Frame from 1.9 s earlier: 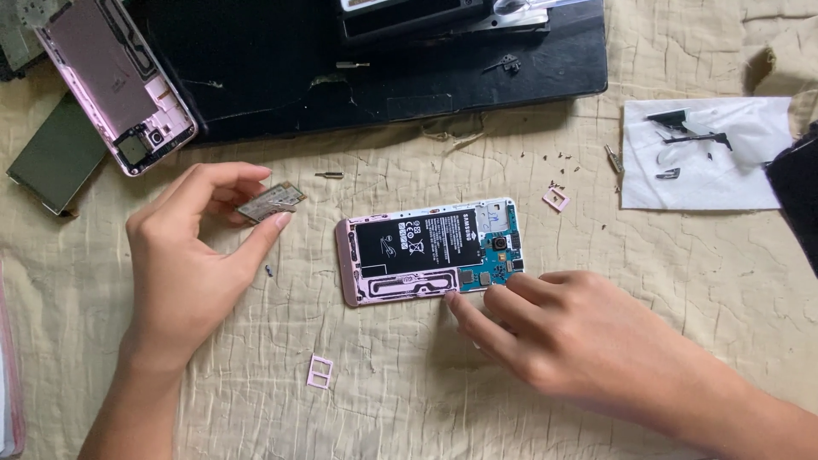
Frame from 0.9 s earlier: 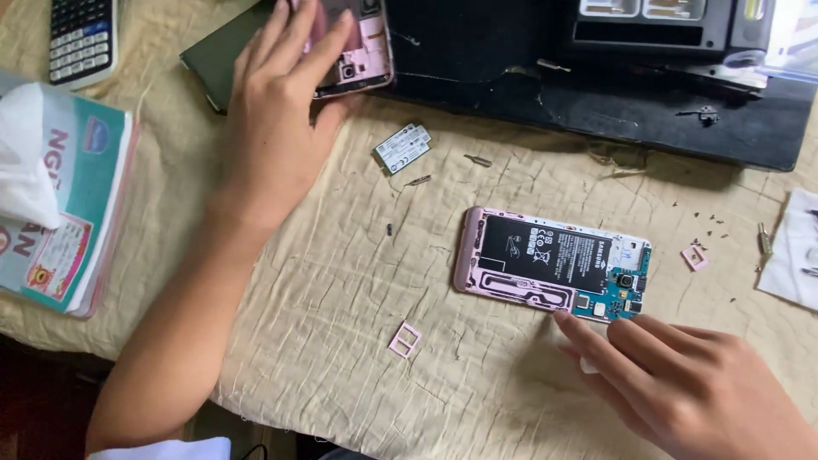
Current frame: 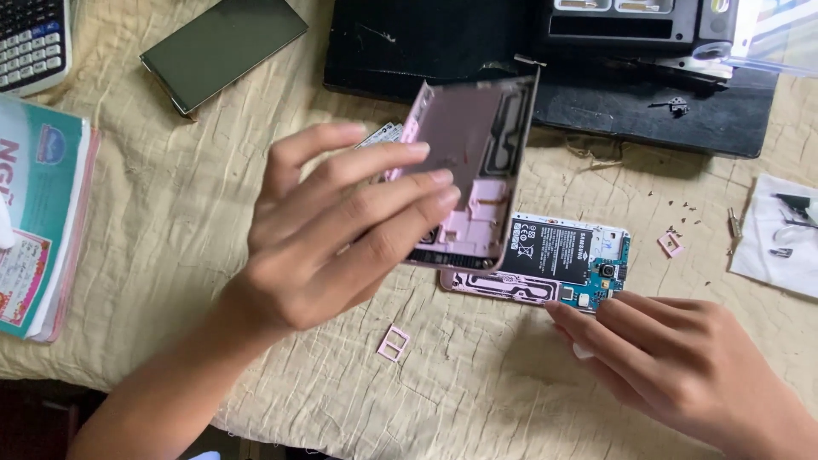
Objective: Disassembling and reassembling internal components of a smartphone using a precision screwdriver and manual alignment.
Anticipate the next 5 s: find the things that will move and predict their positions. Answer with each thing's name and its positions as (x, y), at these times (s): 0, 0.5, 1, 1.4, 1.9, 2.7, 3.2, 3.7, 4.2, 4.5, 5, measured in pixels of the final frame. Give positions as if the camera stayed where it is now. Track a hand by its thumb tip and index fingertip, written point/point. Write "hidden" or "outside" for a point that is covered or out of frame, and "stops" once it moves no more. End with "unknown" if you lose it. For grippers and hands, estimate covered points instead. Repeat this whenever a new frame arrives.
pink Samsung phone back cover: (468, 169) (558, 313) (655, 316) (601, 229) (572, 237) (571, 247) (559, 251) (577, 270) (577, 272) (573, 272) (560, 292)
white precision screwdriver: (582, 350) (627, 332) (677, 311) (722, 293) (696, 298) (705, 311) (722, 310) (693, 323) (695, 328) (694, 327) (722, 315)
left hand: (447, 199)/(447, 201) (557, 357)/(542, 371) (468, 263)/(475, 219) (475, 268)/(473, 199) (478, 279)/(452, 149) (490, 325)/(488, 195) (455, 284)/(475, 193) (477, 294)/(496, 255) (478, 276)/(499, 252) (477, 275)/(498, 248) (506, 294)/(520, 268)
right hand: (569, 345)/(555, 307) (563, 387)/(578, 393) (776, 385)/(780, 339) (697, 272)/(686, 280) (669, 260)/(693, 322) (682, 270)/(693, 327) (696, 294)/(647, 356) (719, 274)/(625, 331) (723, 282)/(629, 330) (718, 280)/(627, 329) (650, 390)/(628, 244)

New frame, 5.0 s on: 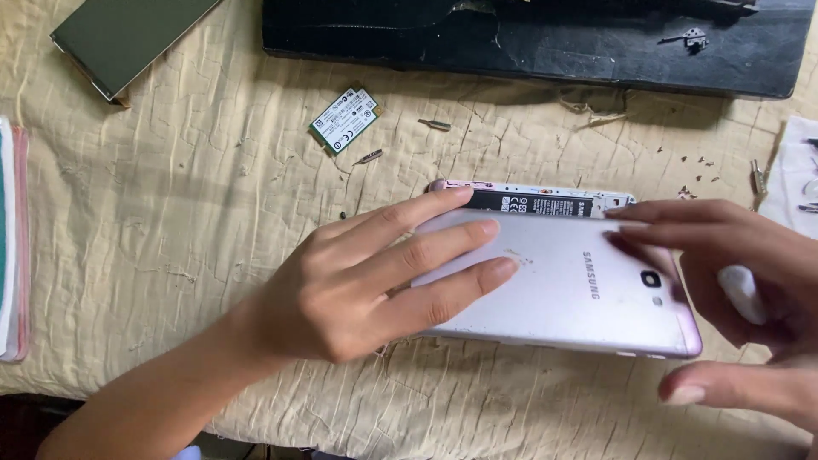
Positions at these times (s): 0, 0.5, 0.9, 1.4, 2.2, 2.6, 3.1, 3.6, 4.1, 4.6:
pink Samsung phone back cover: (550, 284) (538, 242) (534, 232) (531, 236) (538, 202) (544, 190) (533, 221) (520, 234) stops
opened smartphone body with battery: (530, 204) hidden hidden hidden (540, 233) (545, 206) hidden hidden hidden hidden
white precision screwdriver: (744, 294) (686, 286) (659, 272) (639, 279) (694, 264) (711, 234) (692, 280) (622, 285) (618, 286) (612, 290)
left hand: (488, 287)/(498, 260) (432, 244)/(500, 215) (456, 293)/(498, 212) (458, 293)/(497, 211) (457, 248)/(479, 177) (449, 211)/(481, 175) (458, 272)/(476, 191) (454, 289)/(476, 214) (446, 284)/(490, 218) (400, 245)/(475, 208)
right hand: (657, 381)/(632, 213) (608, 306)/(596, 230) (590, 288)/(581, 228) (586, 295)/(573, 230) (626, 236)/(615, 184) (651, 207)/(625, 165) (633, 281)/(596, 223) (576, 294)/(563, 227) (578, 287)/(559, 235) (578, 288)/(554, 239)

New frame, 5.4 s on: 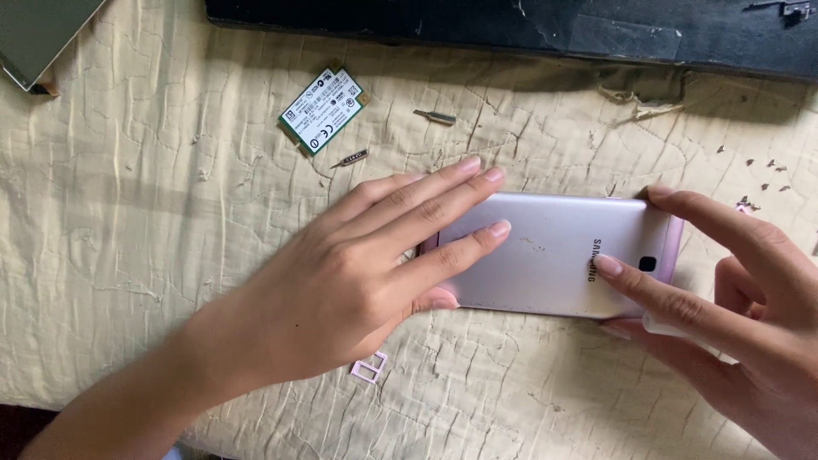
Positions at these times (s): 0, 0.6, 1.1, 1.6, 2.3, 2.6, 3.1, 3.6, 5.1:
pink Samsung phone back cover: (552, 256) (551, 256) (562, 254) (562, 253) (590, 263) (590, 276) (592, 269) (580, 297) (580, 291)
white precision screwdriver: (671, 327) (650, 330) (812, 310) (712, 311) (759, 363) (754, 379) (731, 383) (725, 411) (780, 386)
left hand: (455, 284)/(503, 223) (460, 297)/(488, 189) (454, 284)/(501, 209) (490, 288)/(531, 269) (485, 264)/(527, 240) (485, 265)/(525, 243) (484, 262)/(538, 245) (541, 324)/(553, 295) (453, 283)/(461, 271)
right hand: (624, 313)/(600, 259) (629, 301)/(603, 262) (713, 301)/(744, 203) (687, 276)/(642, 240) (728, 327)/(672, 255) (716, 343)/(669, 267) (690, 326)/(653, 275) (674, 354)/(637, 295) (673, 339)/(674, 287)

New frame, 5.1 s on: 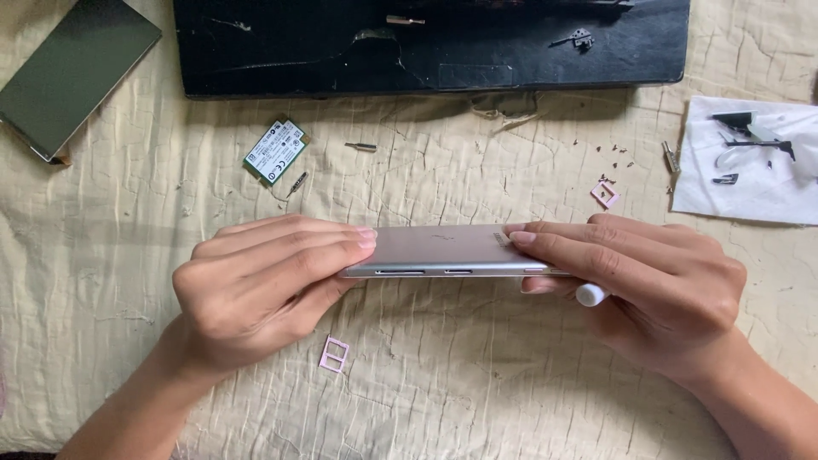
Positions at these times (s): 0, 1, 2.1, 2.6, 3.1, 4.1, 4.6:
pink Samsung phone back cover: (454, 250) (464, 242) (480, 243) (483, 258) (456, 297) (437, 293) (438, 301)
opened smartphone body with battery: hidden hidden hidden (482, 242) (452, 268) (437, 268) (439, 270)
white precision screwdriver: (593, 294) (639, 303) (615, 377) (714, 353) (605, 349) (577, 350) (567, 349)
left hand: (366, 258)/(366, 245) (362, 297)/(350, 281) (365, 318)/(363, 181) (361, 289)/(365, 251) (370, 279)/(393, 268) (393, 284)/(393, 277) (417, 314)/(405, 280)
right hand: (525, 277)/(520, 239) (561, 260)/(547, 241) (575, 331)/(540, 277) (616, 308)/(676, 300) (526, 294)/(539, 263) (517, 298)/(513, 278) (504, 307)/(511, 282)

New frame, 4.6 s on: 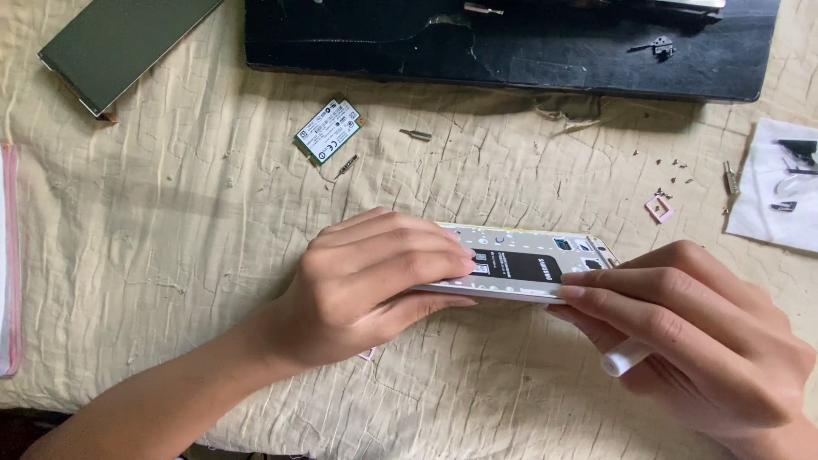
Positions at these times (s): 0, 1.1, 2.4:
pink Samsung phone back cover: (492, 294) (501, 285) (494, 357)
opened smartphone body with battery: (496, 263) (502, 258) (524, 318)
white precision screwdriver: (626, 356) (637, 317) outside
left hand: (470, 305)/(464, 269) (435, 253)/(448, 254) (440, 248)/(447, 253)
right hand: (558, 307)/(570, 283) (605, 274)/(585, 258) (631, 378)/(603, 355)

